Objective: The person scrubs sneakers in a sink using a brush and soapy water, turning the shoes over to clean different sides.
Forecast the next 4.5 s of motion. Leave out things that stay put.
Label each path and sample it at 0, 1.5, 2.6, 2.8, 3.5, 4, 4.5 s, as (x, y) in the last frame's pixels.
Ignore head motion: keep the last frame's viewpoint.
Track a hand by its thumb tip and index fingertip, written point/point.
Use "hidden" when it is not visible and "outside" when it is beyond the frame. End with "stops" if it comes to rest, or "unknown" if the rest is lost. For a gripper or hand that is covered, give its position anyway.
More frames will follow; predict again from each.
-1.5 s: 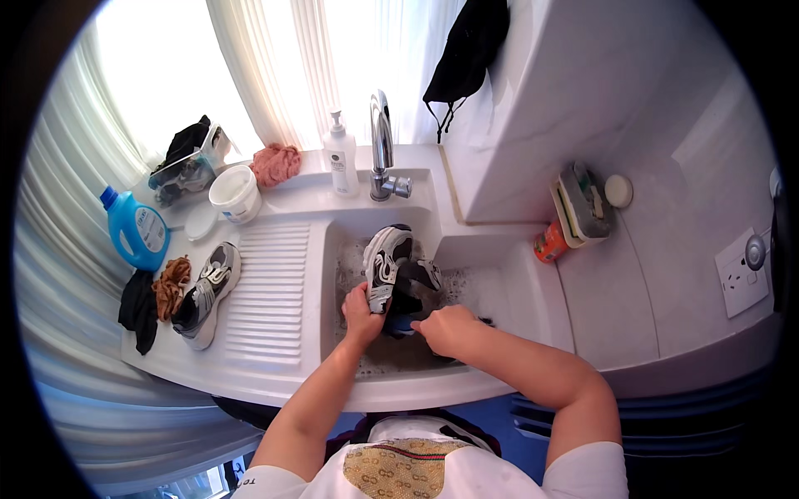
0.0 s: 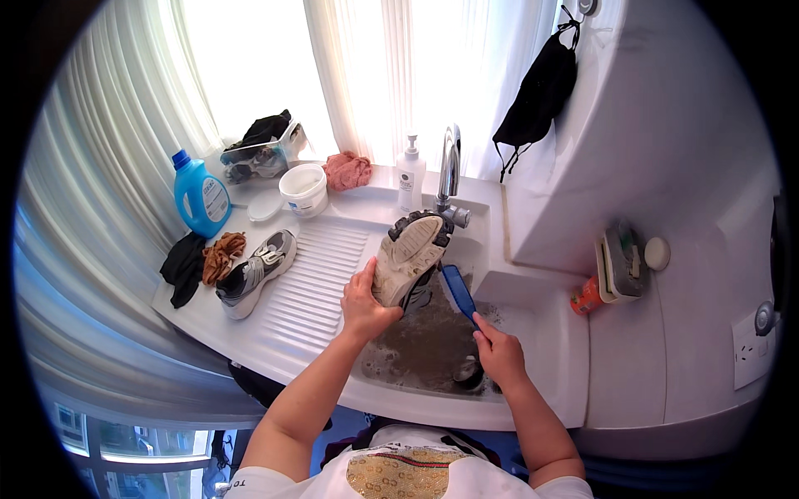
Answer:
grey and white sneaker: (409, 259) (320, 288) (320, 288) (320, 288) (346, 279) (346, 294) (347, 299)
blue scrub brush: (462, 297) (381, 221) (347, 209) (369, 240) (372, 272) (380, 287) (371, 294)
left hand: (395, 308)/(371, 261) (300, 193)/(297, 204) (301, 196)/(299, 205) (314, 230)/(296, 223) (337, 319)/(343, 280) (330, 324)/(344, 301) (332, 323)/(345, 301)
right hand: (476, 334)/(475, 315) (398, 257)/(399, 238) (372, 226)/(367, 220) (398, 264)/(394, 253) (394, 313)/(390, 291) (404, 325)/(398, 304) (397, 337)/(392, 312)

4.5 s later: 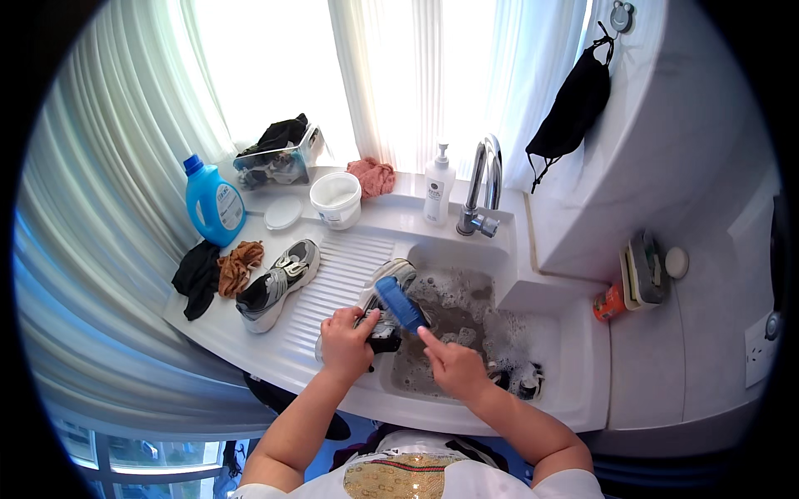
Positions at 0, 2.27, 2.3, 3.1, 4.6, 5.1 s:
blue scrub brush: (403, 307) (406, 271) (406, 270) (415, 268) (397, 314) (416, 293)
left hand: (363, 337)/(377, 314) (388, 332)/(392, 316) (389, 332)/(392, 315) (391, 329)/(388, 319) (374, 345)/(352, 303) (371, 345)/(349, 302)
right hand: (431, 349)/(425, 324) (426, 314)/(419, 293) (424, 305)/(417, 284) (428, 308)/(426, 285) (426, 353)/(413, 332) (434, 340)/(428, 316)

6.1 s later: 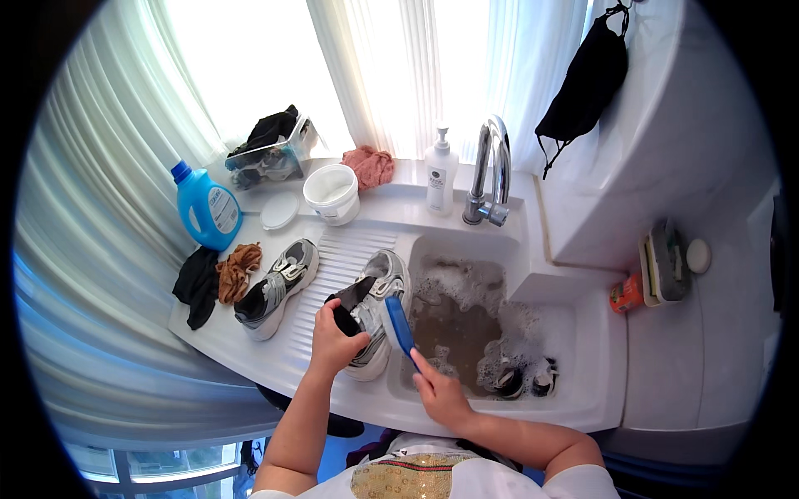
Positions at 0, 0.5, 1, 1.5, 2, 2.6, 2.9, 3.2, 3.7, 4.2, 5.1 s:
grey and white sneaker: (372, 312) (373, 312) (371, 314) (367, 308) (363, 310) (354, 306) (351, 305) (367, 307) (366, 306) (378, 327) (388, 322)
blue scrub brush: (402, 329) (416, 309) (423, 279) (442, 285) (398, 313) (397, 301) (390, 306) (396, 320) (382, 336) (416, 292) (424, 280)
left hand: (369, 335)/(337, 300) (369, 360)/(358, 329) (356, 359)/(358, 329) (357, 342)/(337, 334) (342, 341)/(315, 338) (333, 328)/(308, 329) (341, 321)/(331, 333) (355, 343)/(350, 340) (363, 365)/(353, 351) (373, 372)/(346, 325) (368, 364)/(379, 343)
right hand: (416, 375)/(414, 349) (426, 350)/(427, 325) (428, 320)/(427, 298) (449, 328)/(451, 306) (432, 347)/(424, 321) (430, 345)/(421, 318) (425, 352)/(413, 326) (433, 372)/(419, 348) (430, 372)/(413, 350) (446, 334)/(435, 310) (450, 324)/(443, 298)

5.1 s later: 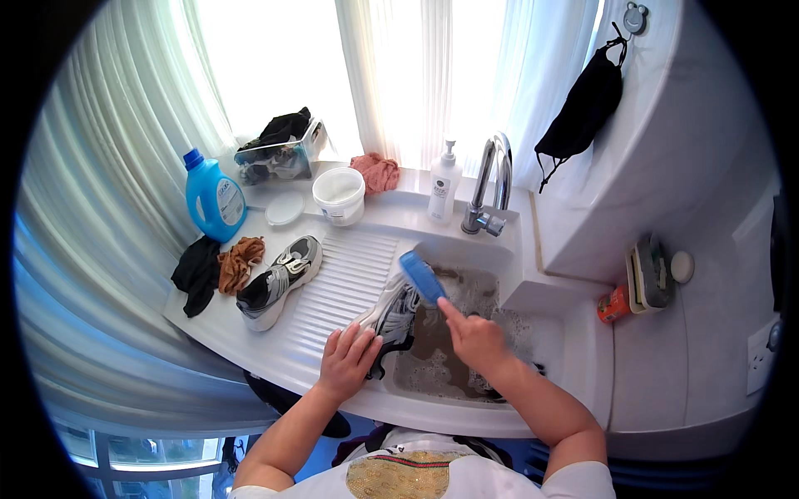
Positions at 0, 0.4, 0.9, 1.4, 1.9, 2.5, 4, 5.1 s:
grey and white sneaker: (388, 319) (388, 316) (392, 311) (372, 303) (378, 308) (394, 320) (388, 323) (371, 303)
blue scrub brush: (424, 281) (423, 277) (381, 319) (389, 308) (429, 284) (414, 287) (406, 309) (421, 288)
left hand: (366, 360)/(378, 339) (368, 361)/(376, 336) (367, 362)/(373, 334) (355, 347)/(351, 315) (363, 353)/(360, 318) (367, 364)/(376, 338) (365, 361)/(370, 347) (366, 348)/(343, 325)
right hand: (447, 324)/(442, 299) (440, 325)/(435, 300) (425, 348)/(413, 325) (423, 351)/(412, 329) (436, 333)/(435, 308) (432, 330)/(431, 306) (432, 355)/(423, 331) (444, 341)/(440, 315)

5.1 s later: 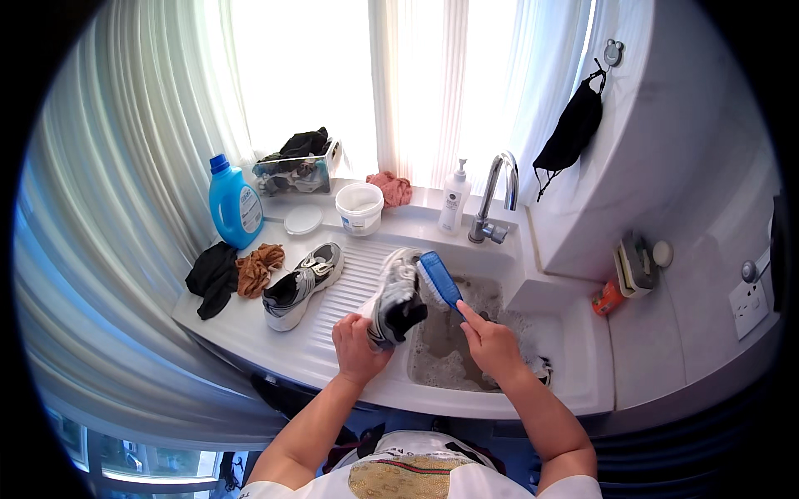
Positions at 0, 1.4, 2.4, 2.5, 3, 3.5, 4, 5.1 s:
grey and white sneaker: (395, 299) (387, 304) (390, 300) (391, 303) (391, 306) (391, 305) (381, 305) (373, 312)
blue scrub brush: (442, 282) (390, 285) (374, 306) (399, 278) (388, 290) (420, 275) (388, 319) (419, 338)
left hand: (388, 343)/(370, 319) (397, 340)/(388, 324) (385, 344)/(391, 331) (386, 348)/(392, 335) (385, 344)/(388, 331) (388, 346)/(388, 334) (373, 333)/(362, 329) (406, 345)/(409, 353)
right hand: (464, 328)/(459, 305) (416, 320)/(405, 300) (420, 320)/(401, 308) (432, 299)/(417, 285) (417, 315)/(405, 302) (437, 311)/(429, 294) (420, 359)/(412, 335) (448, 379)/(440, 356)

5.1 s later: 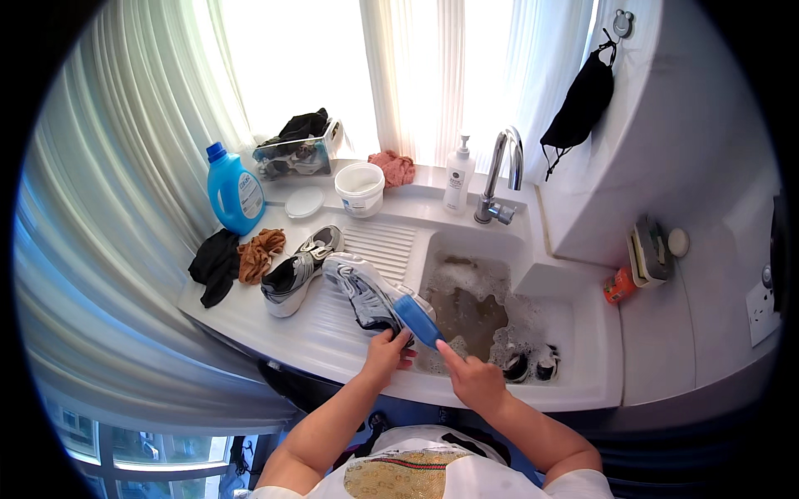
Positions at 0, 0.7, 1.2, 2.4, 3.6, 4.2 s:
blue scrub brush: (419, 323) (450, 326) (451, 334) (401, 278) (401, 285) (450, 286)
right hand: (449, 366)/(441, 343) (476, 368)/(470, 347) (468, 371)/(466, 347) (440, 312)/(430, 296) (438, 323)/(422, 300) (474, 326)/(469, 305)

